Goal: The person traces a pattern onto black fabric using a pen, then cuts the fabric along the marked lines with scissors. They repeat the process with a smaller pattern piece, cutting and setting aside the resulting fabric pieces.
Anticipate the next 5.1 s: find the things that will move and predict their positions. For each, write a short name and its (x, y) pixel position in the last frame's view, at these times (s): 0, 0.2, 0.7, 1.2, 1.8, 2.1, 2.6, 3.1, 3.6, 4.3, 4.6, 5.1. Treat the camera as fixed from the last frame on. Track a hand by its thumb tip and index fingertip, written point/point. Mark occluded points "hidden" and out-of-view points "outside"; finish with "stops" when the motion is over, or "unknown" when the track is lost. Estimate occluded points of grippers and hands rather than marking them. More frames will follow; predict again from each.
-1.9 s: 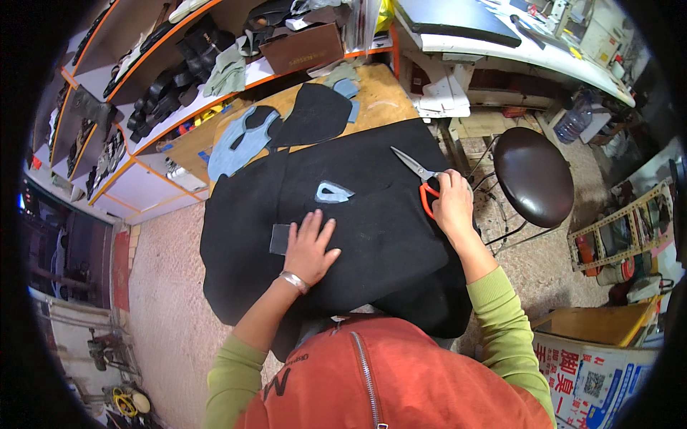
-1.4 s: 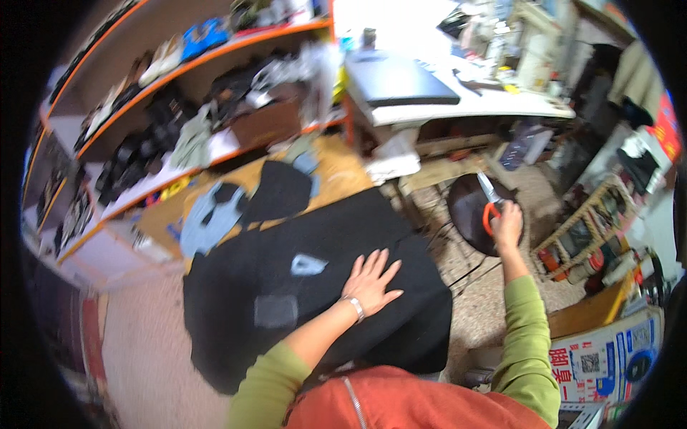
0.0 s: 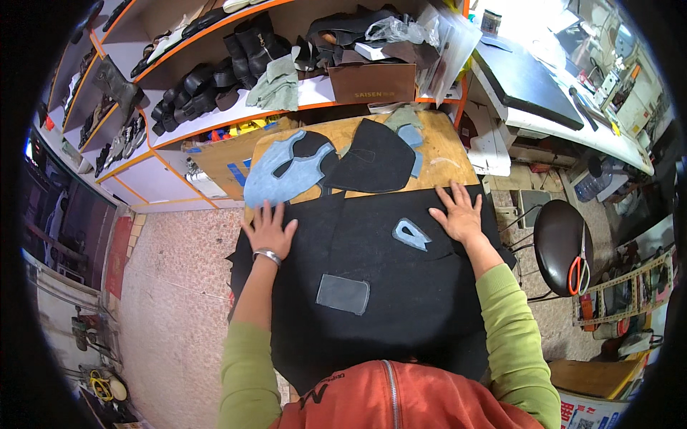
orange-handled scissors: (581, 263) (581, 263) (581, 263) (581, 263) (581, 263) (581, 263) (581, 263) (581, 263) (578, 253) (418, 351) (401, 351) (405, 344)
smaller black fabric piece: (372, 159) (372, 159) (371, 159) (335, 211) (335, 241) (332, 240) (324, 212) (376, 279) (361, 260) (358, 237) (338, 237) (348, 233)
pen with blue tip: hidden hidden hidden (367, 162) (353, 165) (365, 183) (394, 227) (430, 284) stops
large light-blue pattern piece: (283, 174) (283, 174) (274, 163) (285, 159) (283, 167) stops
left hand: (293, 222)/(277, 204) (287, 220)/(265, 203) (288, 177)/(283, 177) (322, 168)/(308, 155) (299, 237)/(287, 214) (301, 247)/(289, 229) (298, 197)/(290, 195) (345, 310)/(340, 303) (320, 268)/(300, 251) (323, 220)/(334, 207) (315, 216)/(315, 198) (306, 218)/(307, 200)
right hand: (428, 211)/(437, 187) (429, 200)/(444, 178) (404, 168)/(409, 156) (342, 267)/(339, 259) (374, 165)/(372, 160) (371, 164)/(369, 159) (393, 181)/(394, 175) (467, 278)/(460, 265) (579, 263)/(583, 257) (421, 370)/(404, 349) (394, 372)/(384, 334) (386, 366)/(387, 320)

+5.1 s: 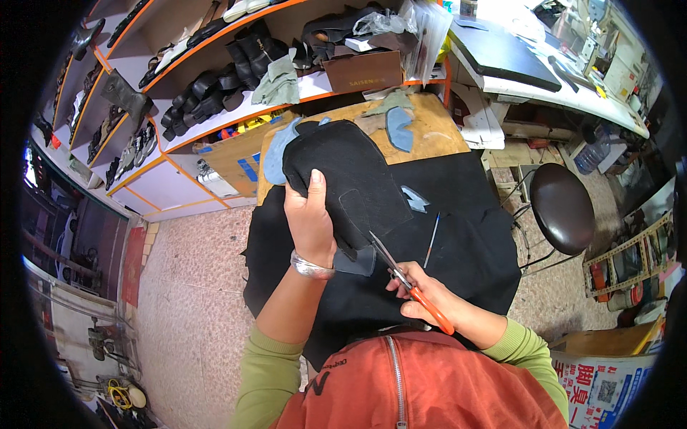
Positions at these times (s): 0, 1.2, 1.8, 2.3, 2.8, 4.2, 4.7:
orange-handled scissors: (410, 286) (408, 289) (406, 286) (407, 276) (408, 277) (429, 312) (442, 286)
smaller black fabric piece: (349, 182) (361, 188) (362, 186) (372, 190) (372, 193) (387, 306) (398, 237)
left hand: (313, 170)/(313, 159) (334, 178)/(333, 163) (336, 177)/(334, 162) (352, 183)/(346, 164) (351, 187)/(347, 170) (376, 289)/(378, 294) (381, 229)/(378, 210)
right hand: (393, 311)/(393, 271) (393, 300)/(392, 289) (394, 299)/(392, 290) (401, 288)/(390, 272) (395, 286)/(390, 280) (432, 335)/(438, 299) (437, 313)/(442, 287)

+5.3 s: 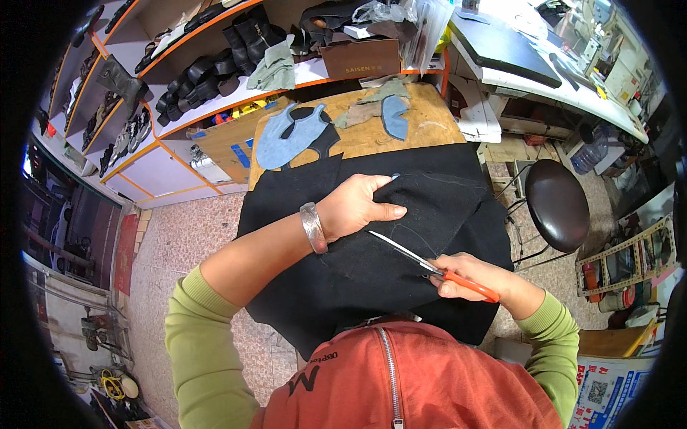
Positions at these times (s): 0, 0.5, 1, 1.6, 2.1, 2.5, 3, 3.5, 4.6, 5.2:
smaller black fabric piece: (413, 220) (412, 217) (411, 209) (409, 192) (421, 205) (418, 192) (413, 181) (416, 172) (422, 180) (395, 191)
left hand: (405, 213)/(408, 197) (395, 212)/(385, 189) (384, 204)/(380, 194) (387, 191)/(383, 189) (407, 192)/(408, 182) (395, 186)/(392, 169) (389, 179)/(382, 179) (391, 181)/(387, 174) (404, 194)/(396, 189) (377, 200)/(368, 183)
right hand: (433, 294)/(424, 275) (416, 305)/(431, 261) (411, 309)/(421, 270) (412, 298)/(414, 285) (419, 302)/(418, 280) (416, 296)/(422, 284) (418, 291)/(418, 292) (419, 288)/(412, 290) (414, 280)/(413, 251) (409, 279)/(422, 251)

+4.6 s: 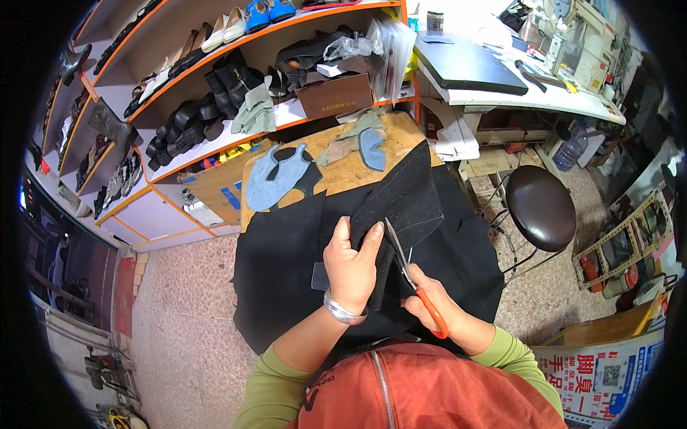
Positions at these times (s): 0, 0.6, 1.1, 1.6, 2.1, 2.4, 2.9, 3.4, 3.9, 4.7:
orange-handled scissors: (412, 281) (413, 281) (416, 293) (417, 295) (415, 294) (416, 294) (418, 285) (420, 285) (416, 284) (564, 205)
smaller black fabric piece: (395, 209) (373, 222) (361, 264) (361, 257) (362, 259) (366, 260) (381, 266) (382, 270) (377, 274) (315, 153)
left hand: (380, 224)/(373, 220) (357, 232)/(348, 218) (384, 243)/(378, 236) (382, 224)/(372, 230) (373, 225)/(374, 224) (373, 229)/(374, 226) (385, 242)/(391, 233) (385, 229)/(382, 245) (386, 236)/(378, 252) (292, 164)/(268, 159)
right hand: (399, 301)/(398, 275) (396, 300)/(406, 274) (408, 317)/(412, 290) (419, 310)/(405, 309) (423, 308)/(400, 310) (421, 308)/(411, 316) (406, 309)/(409, 284) (408, 303)/(412, 291) (405, 299)/(405, 291) (558, 207)/(570, 201)

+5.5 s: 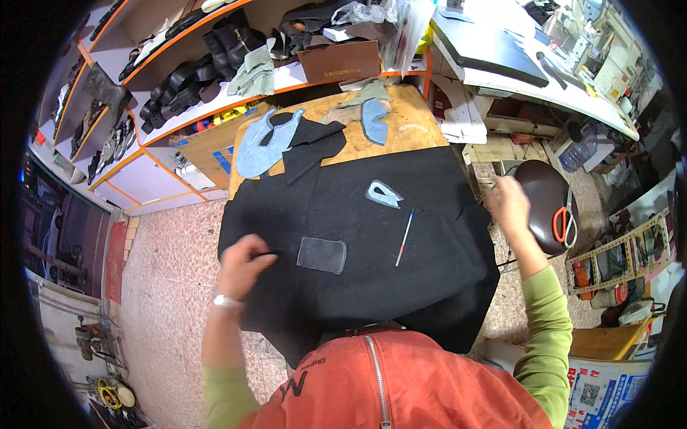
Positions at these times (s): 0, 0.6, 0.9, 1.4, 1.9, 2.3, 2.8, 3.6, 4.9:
pen with blue tip: (404, 238) (404, 238) (404, 238) (405, 243) (421, 245) (416, 232) (424, 231) (446, 230) (368, 236)
small blue notched pattern piece: (383, 194) (379, 174) (378, 132) stops
clear rectangular plastic template: (322, 255) (322, 255) (322, 255) (322, 255) (322, 255) (322, 255) (322, 255) (322, 255) (343, 248)
left hand: (271, 262)/(261, 259) (265, 265)/(255, 245) (314, 199)/(310, 178) (310, 181)/(308, 164) (295, 252)/(287, 228) (231, 225)/(227, 217) (249, 225)/(240, 216) (327, 260)/(323, 235) (313, 214)/(312, 211)
right hand: (490, 193)/(495, 181) (390, 178)/(388, 170) (386, 160)/(395, 146) (411, 234)/(411, 211) (432, 237)/(428, 231) (415, 229)/(420, 219) (418, 225)/(427, 224) (438, 232)/(446, 217) (366, 245)/(368, 234)

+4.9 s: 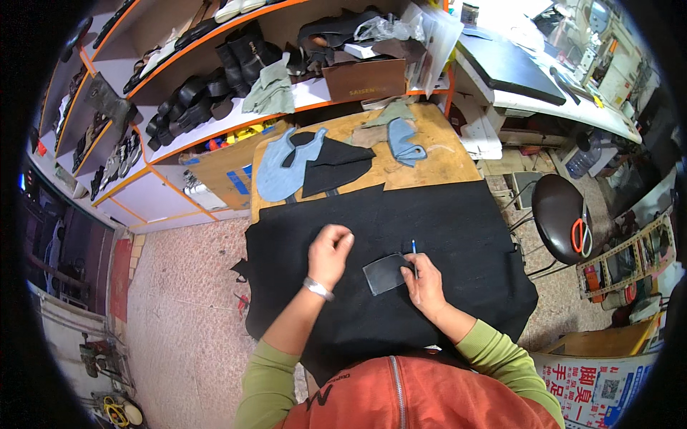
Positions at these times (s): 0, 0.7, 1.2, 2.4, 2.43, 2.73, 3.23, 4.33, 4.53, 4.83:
large black fabric sheet: (381, 268) (381, 268) (381, 268) (381, 268) (381, 268) (388, 258) (401, 262) (411, 262) (403, 261) (397, 269)
pen with blue tip: (415, 263) (417, 264) (418, 263) (531, 250) (540, 256) (538, 276) (532, 309) (545, 285) (548, 287) (508, 251)
clear rectangular plastic template: (385, 273) hidden hidden (395, 256) stops
small clear notched plastic template: hidden (418, 152) (421, 154) (343, 270) (346, 269) (351, 267) (351, 267) (351, 267) (349, 261) (353, 268)
left hand: (350, 238)/(348, 235) (427, 165)/(428, 155) (432, 163)/(429, 158) (337, 269)/(334, 257) (345, 270)/(342, 255) (475, 282)/(475, 258) (486, 269)/(493, 269) (408, 260)/(399, 235) (369, 290)/(354, 259) (353, 274)/(339, 248)
right hand: (405, 268)/(407, 258) (406, 269)/(408, 259) (407, 268)/(410, 260) (510, 256)/(518, 249) (522, 262)/(528, 259) (527, 277)/(515, 276) (526, 303)/(532, 299) (535, 283)/(537, 284) (538, 282)/(542, 282) (486, 270)/(495, 254)

